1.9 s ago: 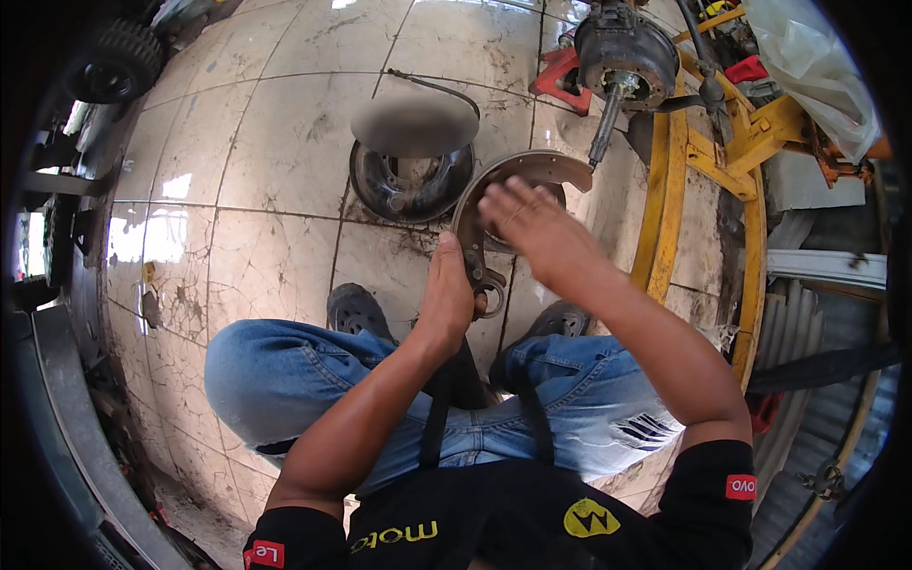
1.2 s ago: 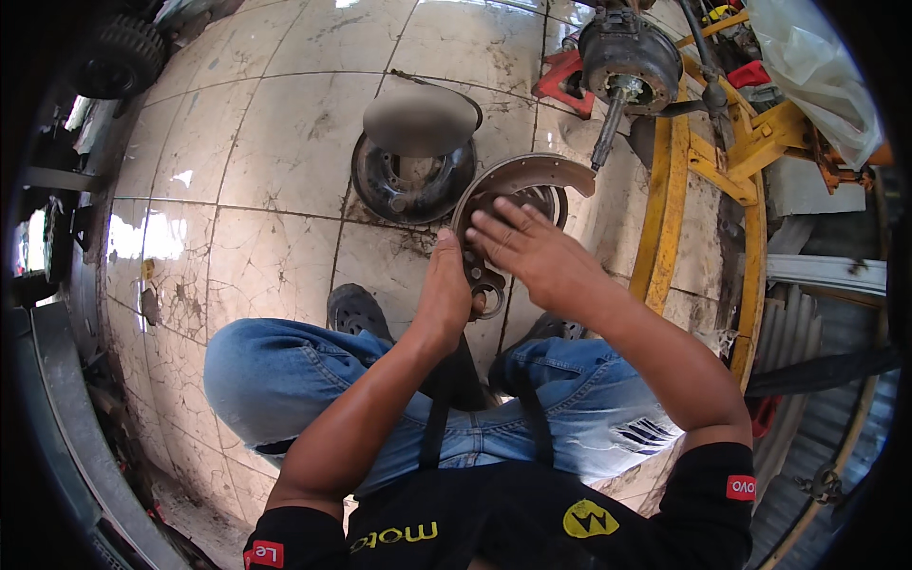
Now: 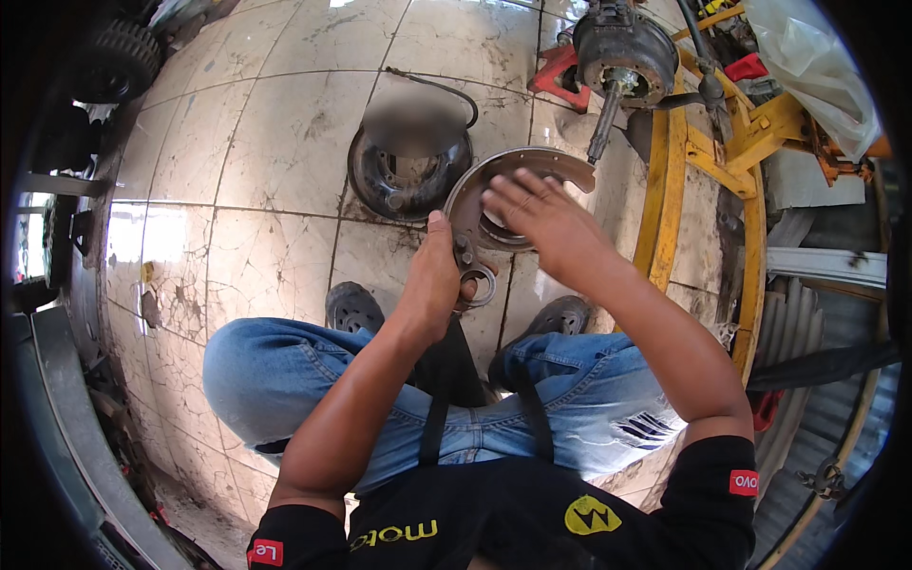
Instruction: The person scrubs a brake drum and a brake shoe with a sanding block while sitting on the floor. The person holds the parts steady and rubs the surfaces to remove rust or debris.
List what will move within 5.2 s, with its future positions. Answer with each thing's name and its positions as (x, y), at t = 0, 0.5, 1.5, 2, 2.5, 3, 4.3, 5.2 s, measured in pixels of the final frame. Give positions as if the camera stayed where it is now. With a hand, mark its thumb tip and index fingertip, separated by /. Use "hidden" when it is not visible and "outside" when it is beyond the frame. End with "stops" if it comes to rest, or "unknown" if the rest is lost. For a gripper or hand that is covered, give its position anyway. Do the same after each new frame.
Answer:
small dark sanding block: (507, 190) (490, 200) (494, 194) (498, 190) (521, 184) (529, 175) (507, 197) (502, 199)
right hand: (535, 233)/(491, 198) (526, 241)/(481, 207) (520, 250)/(479, 216) (526, 237)/(491, 201) (534, 224)/(504, 186) (532, 224)/(504, 185) (527, 230)/(502, 194) (525, 226)/(509, 188)

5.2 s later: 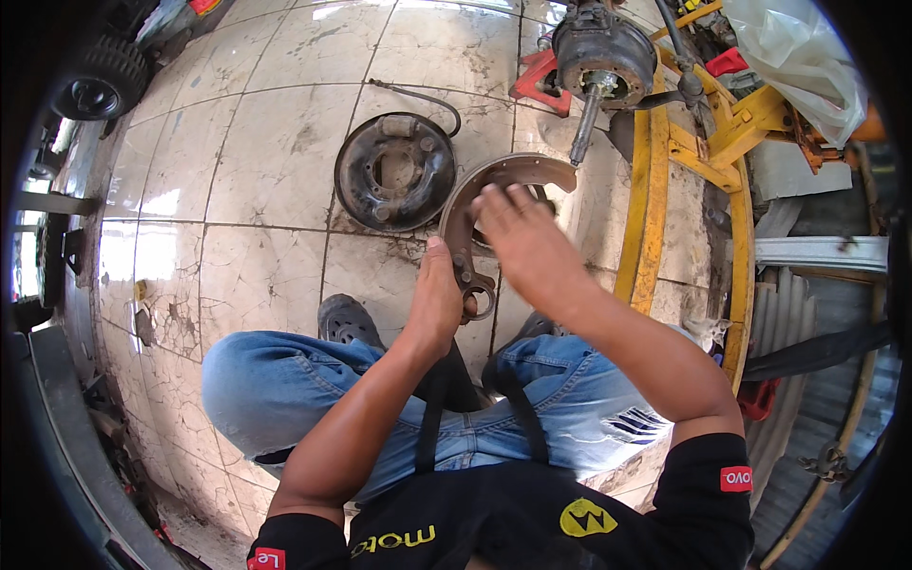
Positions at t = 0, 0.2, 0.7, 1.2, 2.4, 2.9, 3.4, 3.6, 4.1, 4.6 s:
small dark sanding block: (486, 205) (514, 180) (501, 185) (495, 194) (488, 200) (497, 193) (488, 194) (495, 189) (484, 197) (481, 198)
left hand: (427, 233)/(473, 258) (428, 233)/(473, 259) (427, 234)/(472, 257) (427, 234)/(472, 252) (427, 231)/(473, 257) (425, 233)/(469, 252) (425, 232)/(469, 246) (425, 229)/(471, 245) (420, 223)/(461, 236) (412, 213)/(450, 230)
right hand: (509, 231)/(492, 194) (513, 223)/(494, 186) (511, 231)/(483, 196) (509, 232)/(485, 196) (506, 235)/(482, 201) (513, 229)/(487, 197) (504, 240)/(473, 211) (502, 239)/(474, 210) (501, 239)/(465, 219) (499, 238)/(464, 217)

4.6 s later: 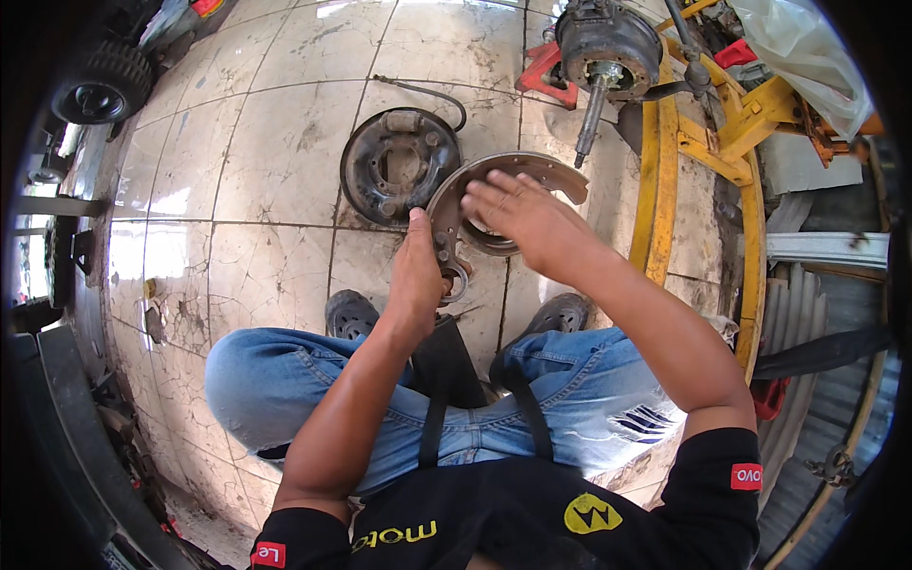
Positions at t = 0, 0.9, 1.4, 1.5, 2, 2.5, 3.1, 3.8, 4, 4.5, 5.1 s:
small dark sanding block: (483, 192) (469, 209) (470, 204) (472, 198) (469, 203) (469, 204) (474, 200) (471, 203) (484, 191) (488, 190) (476, 201)
left hand: (413, 208)/(453, 226) (426, 209)/(462, 229) (423, 219)/(461, 220) (420, 218)/(454, 216) (426, 218)/(447, 218) stops

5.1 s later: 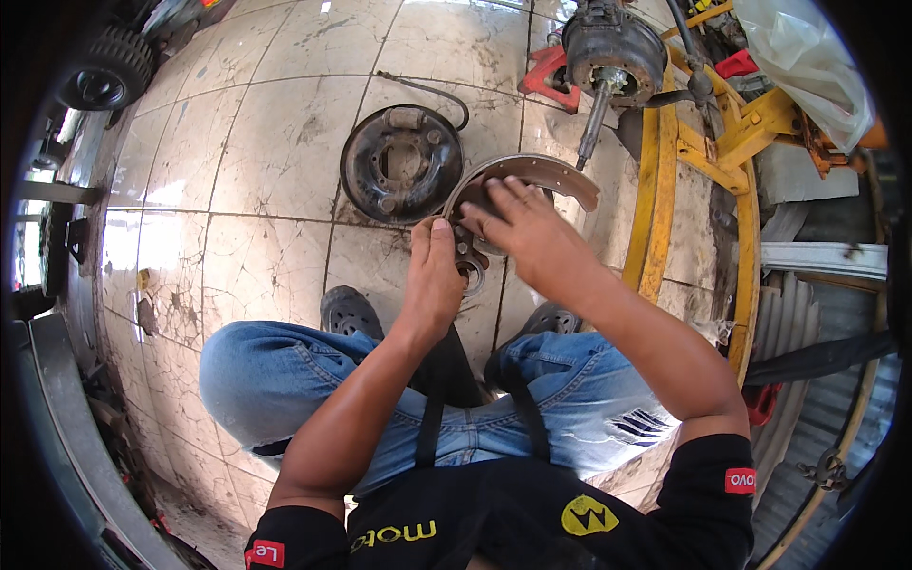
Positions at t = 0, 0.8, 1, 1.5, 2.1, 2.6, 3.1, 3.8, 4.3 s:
small dark sanding block: (482, 199) (506, 177) (505, 173) (484, 201) (494, 184) (496, 183) (492, 187) (481, 197) (478, 200)
right hand: (506, 233)/(469, 208) (543, 217)/(499, 179) (545, 214)/(506, 177) (525, 238)/(478, 206) (518, 229)/(481, 200) (515, 227)/(479, 198) (513, 228)/(478, 198) (504, 234)/(470, 205) (504, 237)/(470, 207)

